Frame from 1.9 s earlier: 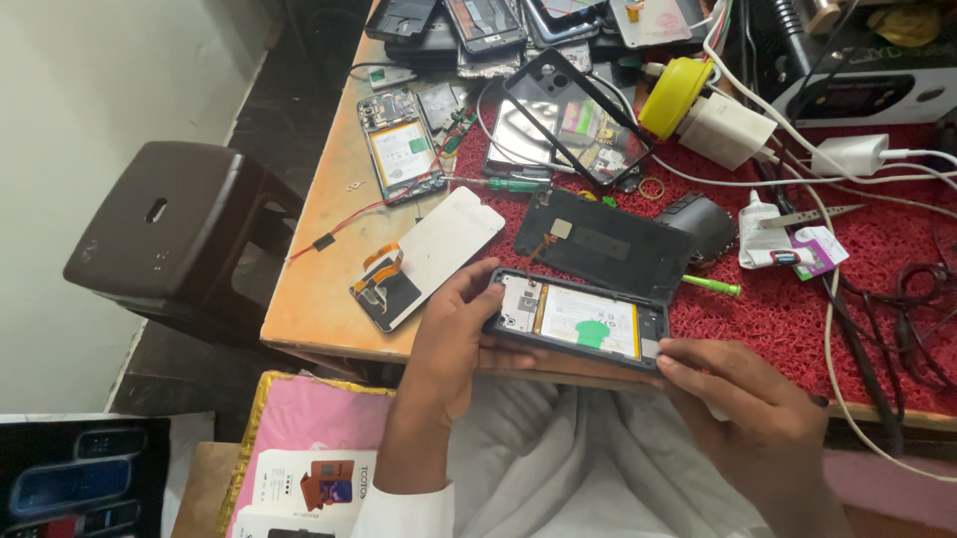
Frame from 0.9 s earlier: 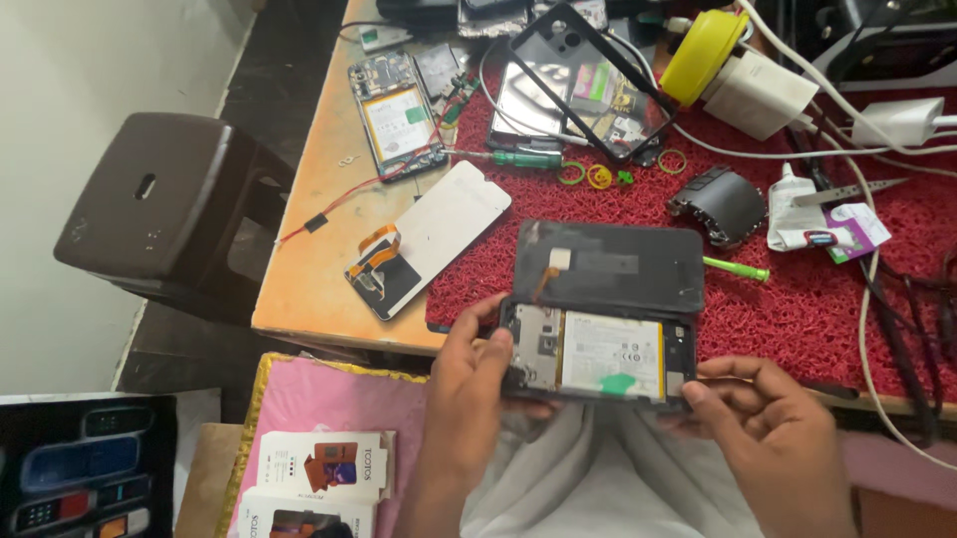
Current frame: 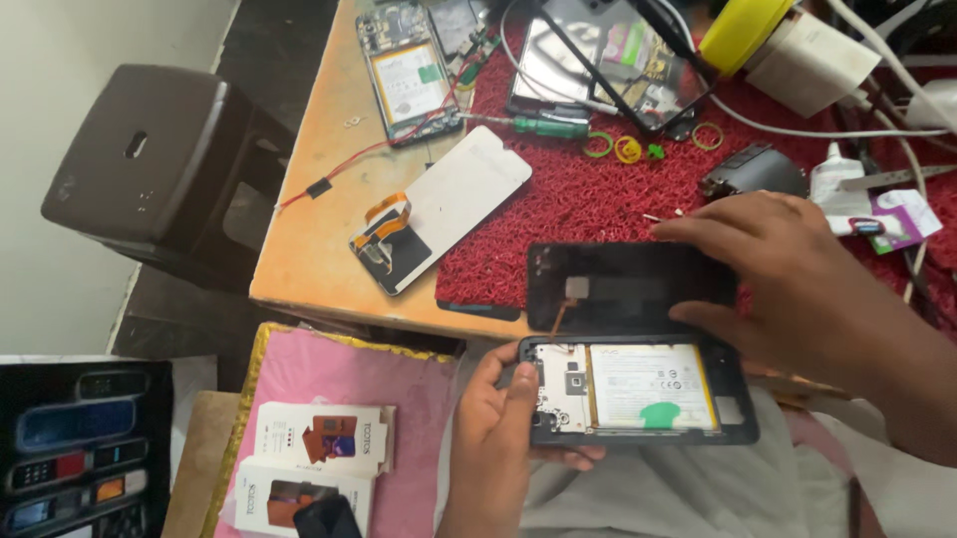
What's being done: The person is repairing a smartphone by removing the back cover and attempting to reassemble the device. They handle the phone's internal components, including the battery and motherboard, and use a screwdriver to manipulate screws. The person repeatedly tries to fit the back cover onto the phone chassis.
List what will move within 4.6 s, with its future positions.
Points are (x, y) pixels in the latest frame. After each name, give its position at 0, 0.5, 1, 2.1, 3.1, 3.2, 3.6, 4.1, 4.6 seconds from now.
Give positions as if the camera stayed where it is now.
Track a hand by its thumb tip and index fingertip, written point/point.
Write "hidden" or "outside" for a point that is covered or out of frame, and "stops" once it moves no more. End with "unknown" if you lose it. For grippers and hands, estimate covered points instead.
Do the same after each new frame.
open smartphone chassis with battery: (636, 390) (656, 417) (653, 411) (656, 426) (653, 448) (651, 450) (637, 484) (619, 479) (622, 453)
black Vivo back cover: (631, 287) (629, 327) (626, 326) (636, 347) (633, 369) (634, 368) (638, 375) (634, 365) (629, 370)
black plastic phone midframe: (636, 390) (656, 417) (653, 411) (656, 426) (653, 448) (651, 450) (637, 484) (619, 479) (622, 453)
left hand: (525, 364)/(542, 351) (541, 369)/(562, 369) (536, 373)/(557, 361) (544, 377)/(572, 376) (537, 407)/(556, 393) (536, 404)/(557, 390) (539, 409)/(563, 402) (541, 405)/(563, 398) (536, 389)/(560, 378)
right hand: (678, 315)/(663, 233) (701, 359)/(693, 323) (795, 398)/(773, 397) (753, 407)/(722, 401) (738, 419)/(719, 412) (733, 422)/(714, 417) (715, 462)/(696, 457) (709, 473)/(682, 462) (692, 514)/(682, 427)

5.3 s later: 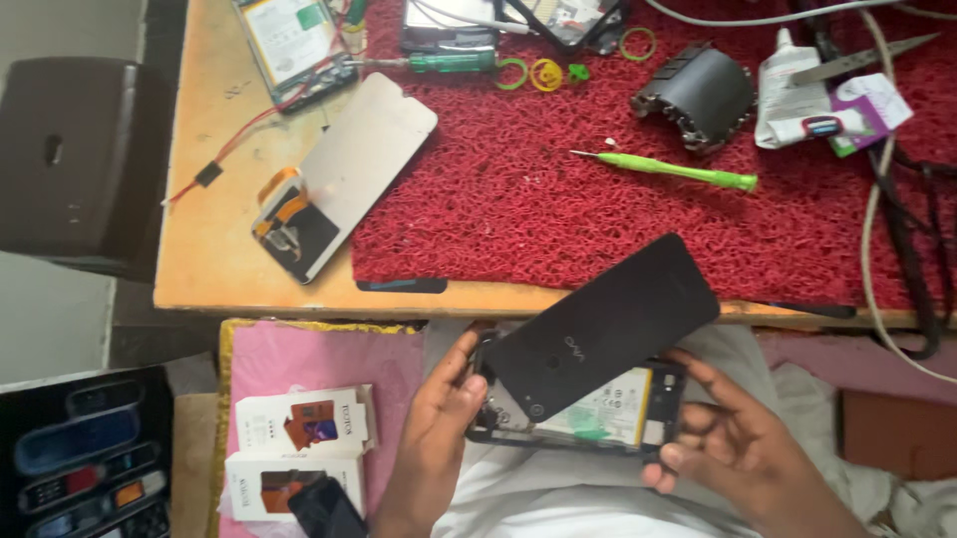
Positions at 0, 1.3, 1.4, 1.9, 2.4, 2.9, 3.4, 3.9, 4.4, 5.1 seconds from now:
open smartphone chassis with battery: (591, 414) (571, 439) (586, 442) (588, 437) (543, 359) (538, 303) (542, 293) (552, 288) (552, 285) (531, 278)
black Vivo back cover: (601, 326) (654, 373) (662, 378) (644, 358) (611, 276) (615, 205) stops
black plastic phone midframe: (583, 414) (571, 439) (586, 442) (588, 425) (543, 359) (538, 303) (542, 293) (552, 288) (552, 285) (531, 278)
left hand: (477, 381)/(494, 331) (541, 510)/(521, 384) (548, 519)/(526, 381) (544, 466)/(487, 325) (398, 302)/(458, 220) (390, 236)/(473, 175) (415, 195)/(506, 154) (449, 191)/(505, 157) (480, 189)/(508, 156) (503, 225)/(500, 165)
right hand: (675, 455)/(664, 364) (683, 425)/(662, 372) (682, 426)/(659, 378) (690, 442)/(673, 384) (753, 293)/(673, 367) (634, 265)/(615, 246) (540, 215)/(538, 202) (541, 217)/(546, 202) (578, 200)/(572, 181) (948, 169)/(927, 146)

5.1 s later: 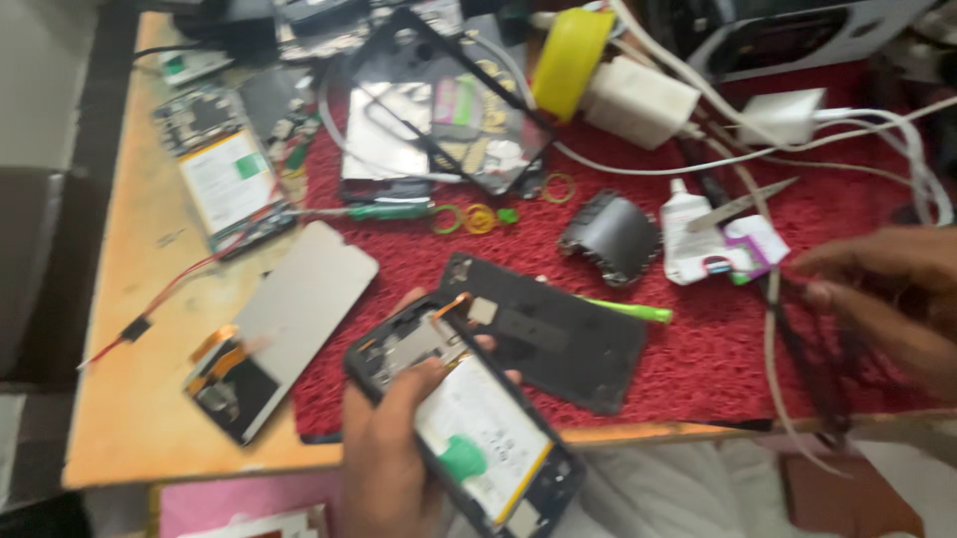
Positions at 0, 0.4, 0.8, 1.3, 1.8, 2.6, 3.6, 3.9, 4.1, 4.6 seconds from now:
open smartphone chassis with battery: (467, 415) (461, 421) (472, 435) (468, 429) (467, 431) (467, 431) (443, 429) (453, 461) (458, 478) (500, 474)
perforated metal tweezers: (740, 205) (724, 206) (669, 253) (583, 328) (580, 353) (565, 382) (563, 275) stops
black plastic phone midframe: (467, 415) (461, 421) (472, 435) (468, 429) (467, 431) (467, 431) (443, 429) (490, 442) outside (496, 483)
left hand: (436, 368)/(432, 300) (430, 365)/(435, 299) (431, 373)/(432, 296) (429, 369)/(431, 295) (427, 366)/(428, 298) (417, 364)/(432, 319) (279, 397)/(403, 322) (283, 400)/(398, 323) (314, 365)/(442, 333) (355, 357)/(471, 318)
right hand: (809, 286)/(791, 265) (780, 243)/(761, 196) (730, 245)/(726, 212) (585, 332)/(600, 308) (573, 361)/(597, 337) (575, 388)/(601, 379) outside/(495, 416) outside/(546, 379) (613, 525)/(466, 414) (565, 424)/(371, 469)

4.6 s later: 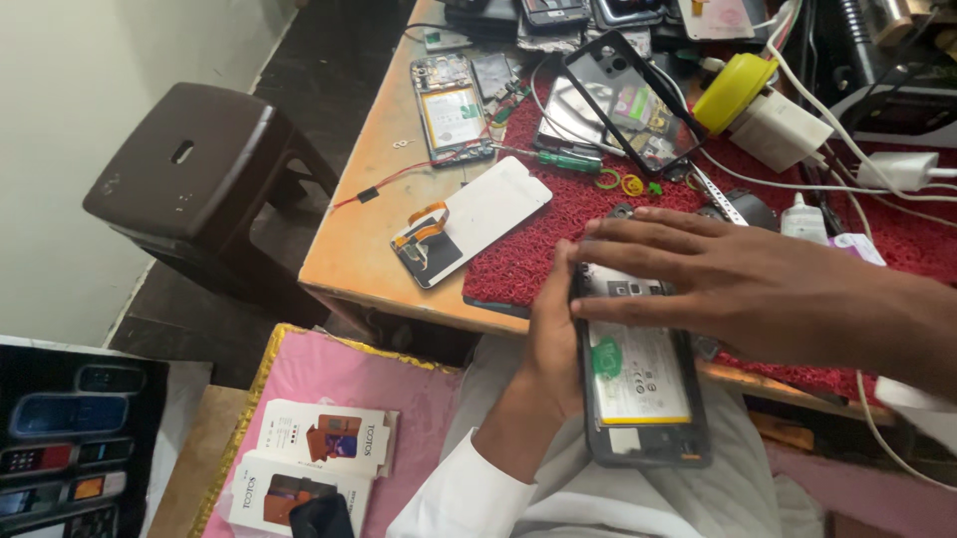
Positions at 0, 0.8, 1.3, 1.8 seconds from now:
open smartphone chassis with battery: (636, 351) (599, 331) (566, 316) (541, 321)
black plastic phone midframe: (640, 347) (600, 331) (568, 316) (541, 321)
left hand: (554, 238)/(643, 234) (489, 265)/(571, 224) (483, 277)/(572, 260) (468, 273)/(539, 260)
right hand: (705, 315)/(567, 299) (623, 444)/(661, 327) (592, 425)/(629, 305) (651, 330)/(703, 243)

